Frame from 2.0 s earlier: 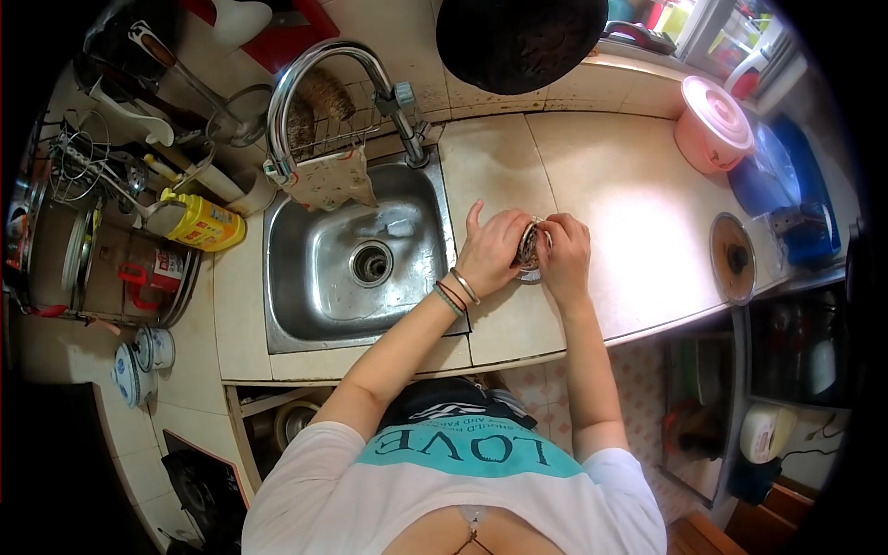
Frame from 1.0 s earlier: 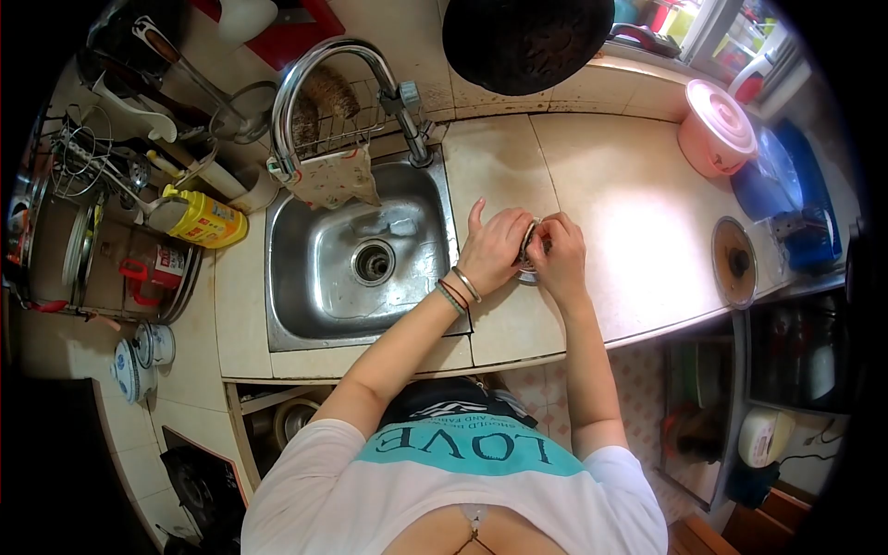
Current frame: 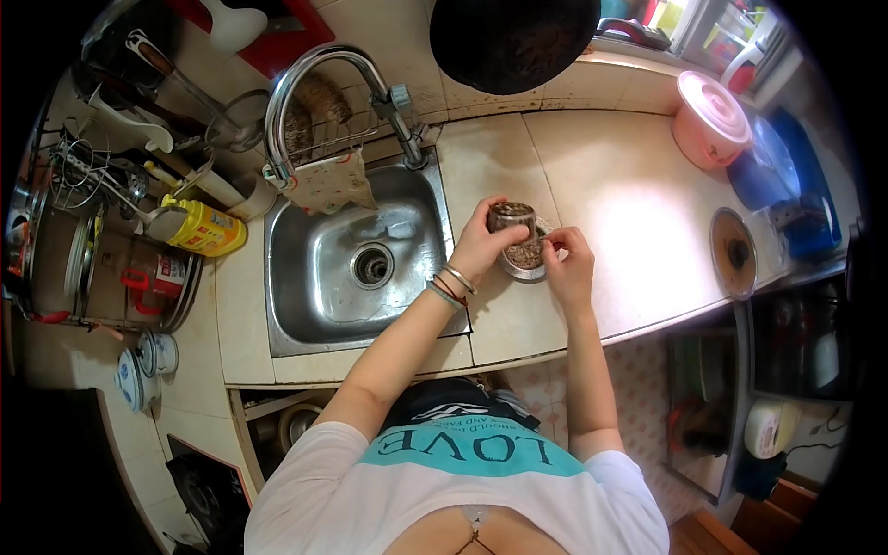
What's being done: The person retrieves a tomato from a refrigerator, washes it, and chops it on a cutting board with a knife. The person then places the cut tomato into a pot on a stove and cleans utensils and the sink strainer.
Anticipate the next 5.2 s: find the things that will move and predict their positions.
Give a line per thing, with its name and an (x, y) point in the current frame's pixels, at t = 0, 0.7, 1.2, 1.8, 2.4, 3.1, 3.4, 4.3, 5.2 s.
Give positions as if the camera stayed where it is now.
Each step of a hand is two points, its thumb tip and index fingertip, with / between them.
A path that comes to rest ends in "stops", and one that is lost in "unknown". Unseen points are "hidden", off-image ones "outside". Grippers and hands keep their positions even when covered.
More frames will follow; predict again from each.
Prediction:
perforated metal drain basket: (511, 221) (518, 211) (523, 216) (519, 212) (520, 216) (519, 215) (520, 215) (524, 222) (529, 217)
left hand: (518, 225)/(508, 203) (500, 189)/(529, 193) (505, 195)/(532, 198) (497, 196)/(529, 195) (497, 197)/(528, 198) (499, 195)/(532, 200) (499, 197)/(530, 200) (503, 202)/(534, 203) (509, 203)/(535, 203)
right hand: (548, 242)/(550, 239) (529, 232)/(530, 207) (517, 230)/(523, 207) (516, 238)/(519, 220) (509, 239)/(529, 212) (504, 239)/(521, 209) (504, 238)/(521, 210) (513, 250)/(531, 229) (505, 246)/(524, 221)

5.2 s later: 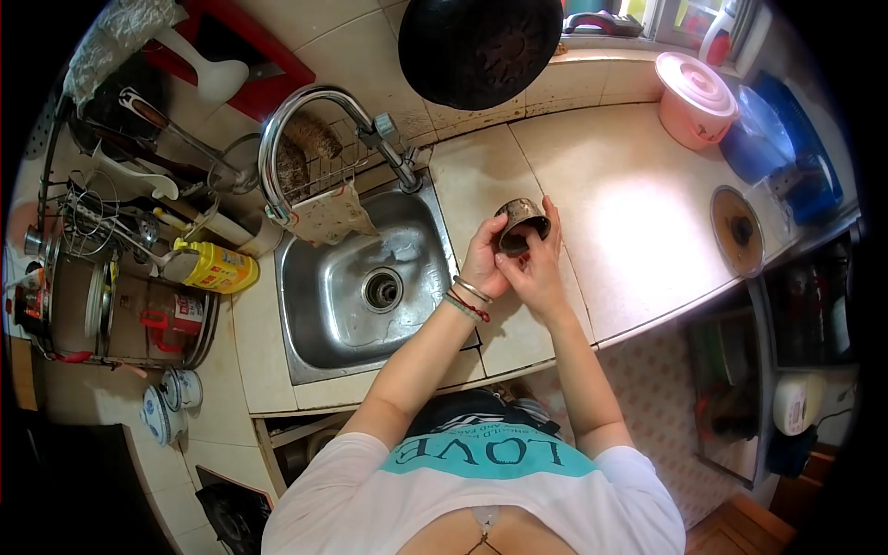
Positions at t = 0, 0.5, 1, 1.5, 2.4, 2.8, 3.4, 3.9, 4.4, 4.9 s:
left hand: (498, 215)/(524, 212) (497, 218)/(523, 210) (502, 215)/(526, 207) (506, 215)/(528, 210) (513, 215)/(536, 208) (517, 217)/(537, 207) (507, 215)/(529, 206) (511, 210)/(532, 206) (508, 208)/(529, 204) (498, 206)/(515, 199)
right hand: (500, 258)/(516, 231) (502, 257)/(513, 226) (504, 253)/(514, 227) (509, 250)/(518, 227) (525, 250)/(524, 228) (537, 256)/(535, 247) (524, 256)/(528, 248) (534, 247)/(535, 227) (535, 249)/(535, 245) (537, 248)/(539, 244)

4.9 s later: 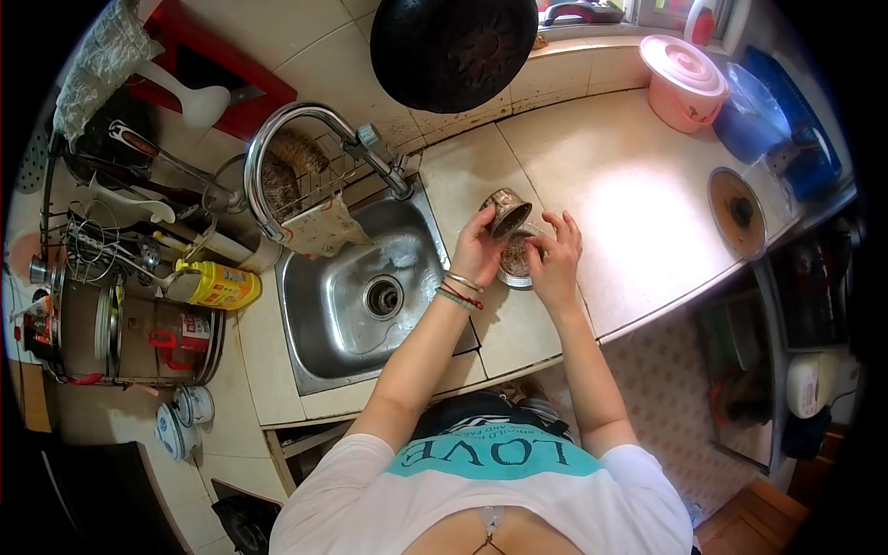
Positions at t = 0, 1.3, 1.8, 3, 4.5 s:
perforated metal drain basket: (505, 212) (375, 297) hidden (362, 304) hidden
shallow wide-rimmed sink strainer: (519, 259) (519, 259) (519, 259) (519, 259) (768, 114)
left hand: (485, 208)/(502, 199) (383, 298)/(361, 289) (352, 279)/(363, 277) (404, 293)/(404, 287) (760, 106)/(761, 103)
right hand: (529, 247)/(530, 243) (433, 134)/(421, 142) (398, 214)/(391, 222) (414, 181)/(414, 162) (771, 295)/(770, 290)

